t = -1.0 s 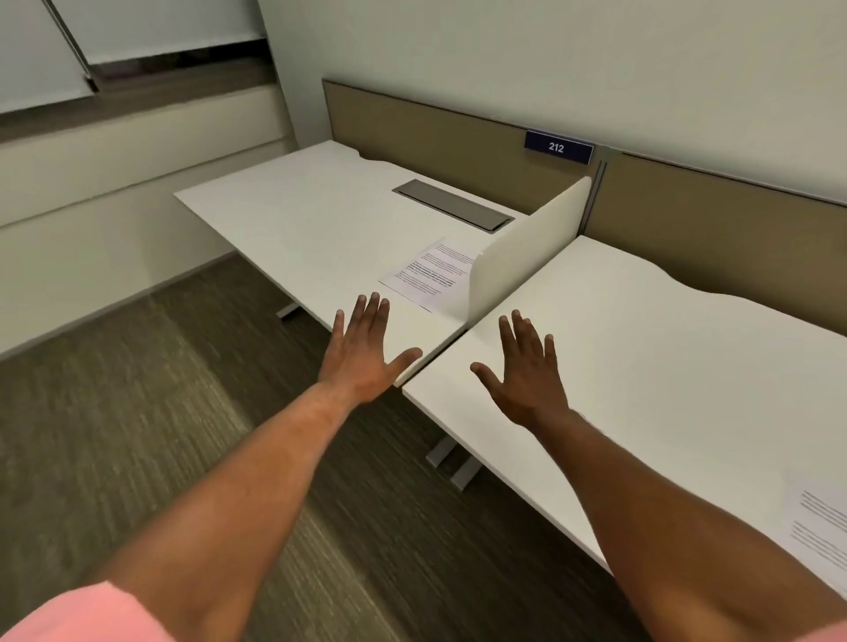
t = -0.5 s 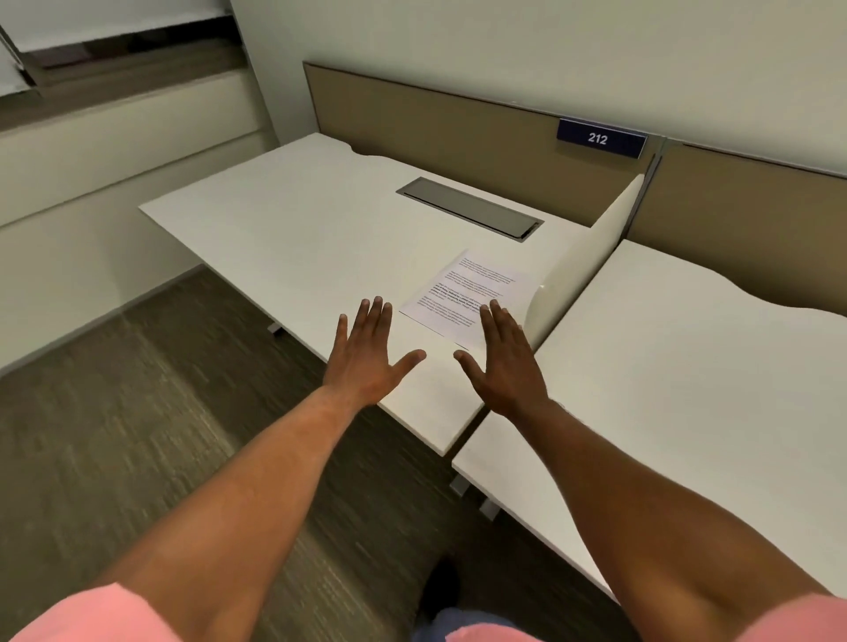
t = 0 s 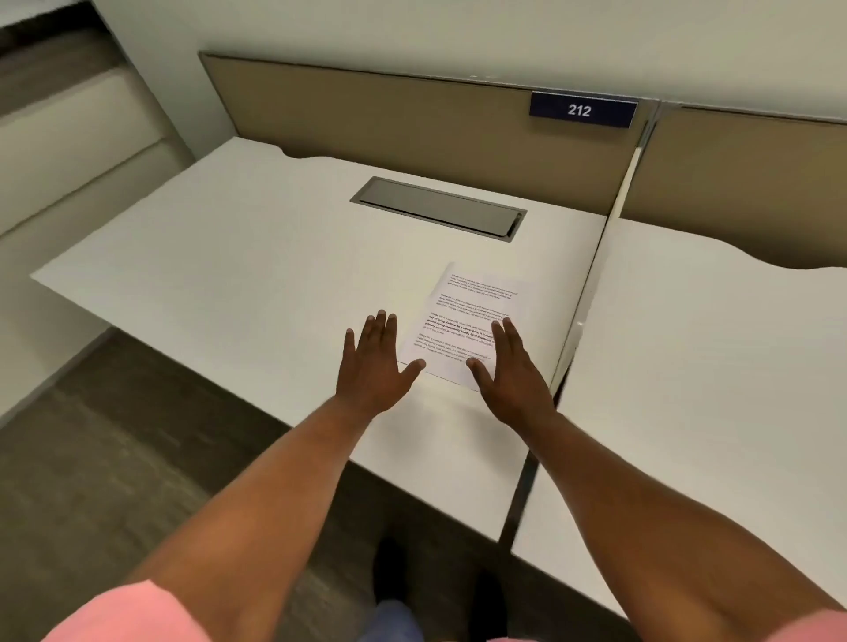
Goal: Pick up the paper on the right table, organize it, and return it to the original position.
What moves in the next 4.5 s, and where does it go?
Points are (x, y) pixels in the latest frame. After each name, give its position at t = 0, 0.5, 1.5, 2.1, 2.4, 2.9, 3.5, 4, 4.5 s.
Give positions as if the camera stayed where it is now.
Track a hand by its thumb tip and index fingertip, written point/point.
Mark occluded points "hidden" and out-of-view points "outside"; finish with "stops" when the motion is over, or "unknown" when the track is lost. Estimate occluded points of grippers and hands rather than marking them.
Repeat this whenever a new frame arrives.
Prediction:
printed white paper sheet: (464, 324) (464, 320) (472, 327) (462, 319) (423, 295) (363, 279) (299, 299) (297, 306) (296, 311)
left hand: (421, 358)/(387, 315) (418, 324)/(408, 305) (449, 293)/(443, 310) (426, 294)/(437, 288) (381, 267)/(385, 265) (318, 248)/(313, 250) (261, 268)/(252, 272) (261, 279)/(251, 277) (258, 281)/(254, 275)
right hand: (473, 358)/(500, 323) (473, 328)/(506, 312) (471, 347)/(506, 325) (484, 322)/(511, 305) (453, 306)/(479, 288) (387, 279)/(407, 267) (308, 295)/(325, 287) (310, 300)/(328, 290) (309, 305)/(314, 300)

